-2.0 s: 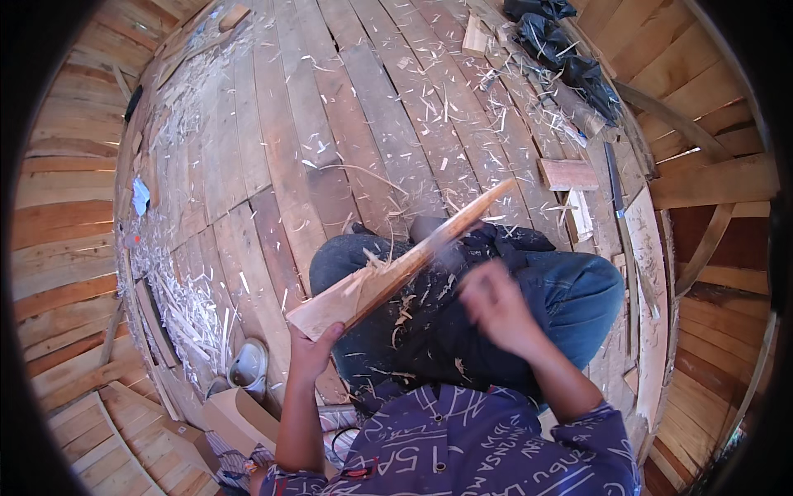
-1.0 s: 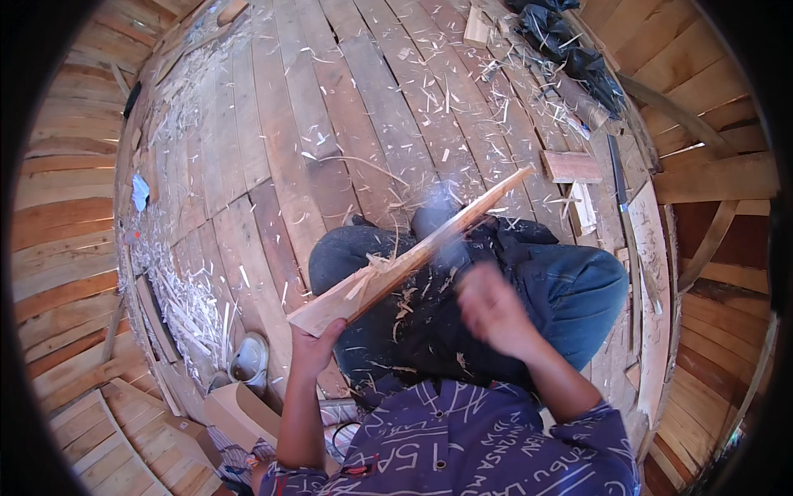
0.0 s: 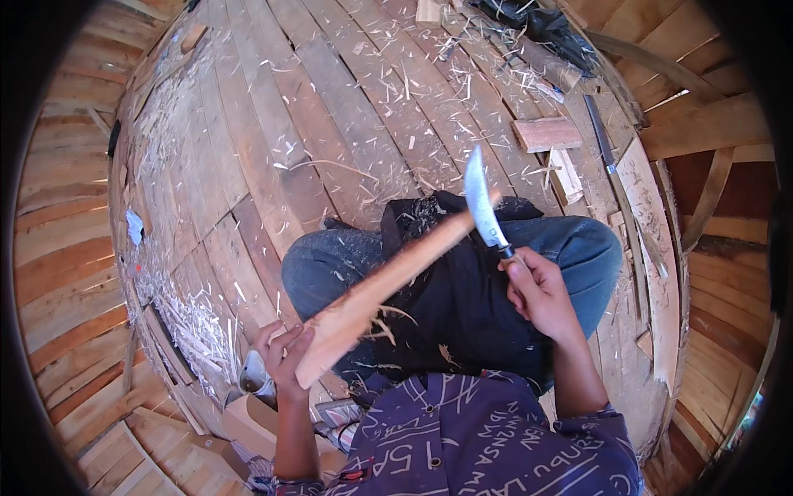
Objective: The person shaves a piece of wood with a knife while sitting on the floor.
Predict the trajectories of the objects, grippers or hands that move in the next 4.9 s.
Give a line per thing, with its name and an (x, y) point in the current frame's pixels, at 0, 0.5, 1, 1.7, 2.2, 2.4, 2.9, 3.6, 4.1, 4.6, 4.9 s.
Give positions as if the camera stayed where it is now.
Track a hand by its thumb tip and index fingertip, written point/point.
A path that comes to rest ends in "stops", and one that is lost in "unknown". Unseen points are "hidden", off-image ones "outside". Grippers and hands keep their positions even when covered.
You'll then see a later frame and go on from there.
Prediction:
long tapered piece of wood: (387, 280) (391, 270) (394, 267) (401, 259) (397, 260) (398, 260) (396, 258) (395, 247) (396, 247) (397, 250) (395, 258)
curved knife with wooden handle: (491, 232) (427, 286) (430, 286) (456, 257) (437, 263) (486, 216) (485, 231) (454, 254) (515, 191) (459, 229) (427, 252)
left hand: (319, 348)/(308, 330) (317, 344)/(302, 324) (320, 338)/(310, 323) (320, 329)/(316, 321) stops
right hand: (510, 265)/(504, 267) (473, 303)/(473, 290) (468, 306)/(470, 291) (465, 299)/(462, 279) (453, 303)/(454, 292) (458, 288)/(462, 273) (462, 302)/(462, 283) (475, 289)/(467, 273) (507, 248)/(480, 252) (495, 246)/(466, 262) (460, 276)/(444, 283)

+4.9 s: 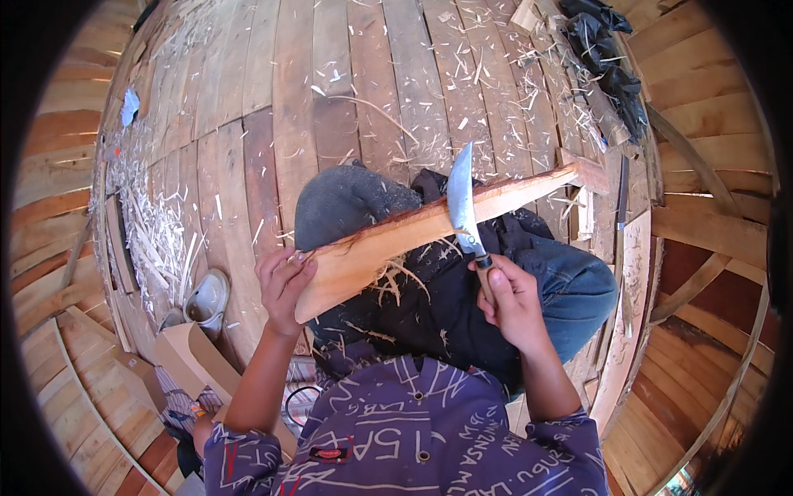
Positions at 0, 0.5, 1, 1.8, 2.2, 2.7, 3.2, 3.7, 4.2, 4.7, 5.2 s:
long tapered piece of wood: (421, 226) (421, 227) (422, 223) (425, 218) (421, 222) (418, 224) (420, 221) (423, 215) stops
curved knife with wooden handle: (467, 232) (459, 240) (453, 243) (461, 240) (451, 235) (442, 236) (434, 238) (419, 233) (416, 240) (451, 221) (523, 211)
right hand: (494, 267)/(471, 268) (483, 270)/(462, 270) (484, 270)/(463, 266) (502, 262)/(465, 276) (481, 263)/(451, 277) (477, 264)/(449, 281) (463, 267)/(441, 275) (452, 271)/(432, 274) (451, 270)/(434, 264) (458, 262)/(444, 257) (487, 265)/(473, 263)

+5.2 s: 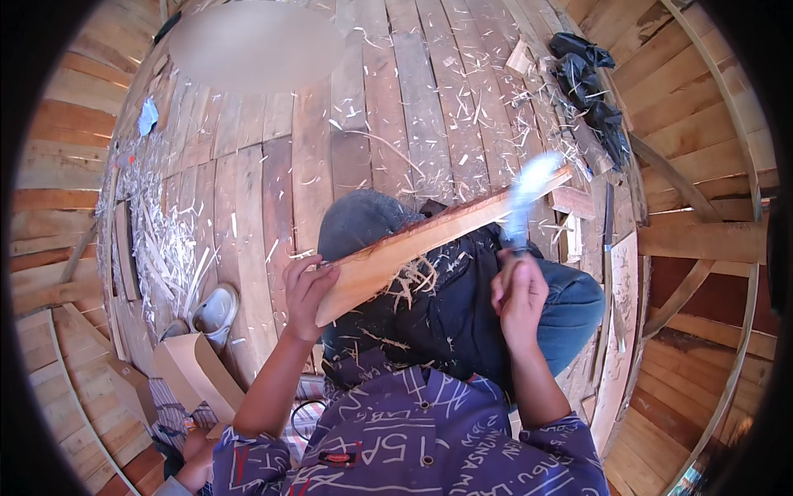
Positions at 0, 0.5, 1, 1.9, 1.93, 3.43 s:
curved knife with wooden handle: (517, 228) (513, 232) (446, 252) (434, 269) (448, 257) (448, 252)
right hand: (488, 274)/(475, 274) (493, 278)/(480, 278) (477, 281)/(465, 283) (466, 292)/(459, 283) (478, 283)/(469, 275) (473, 279)/(464, 275)

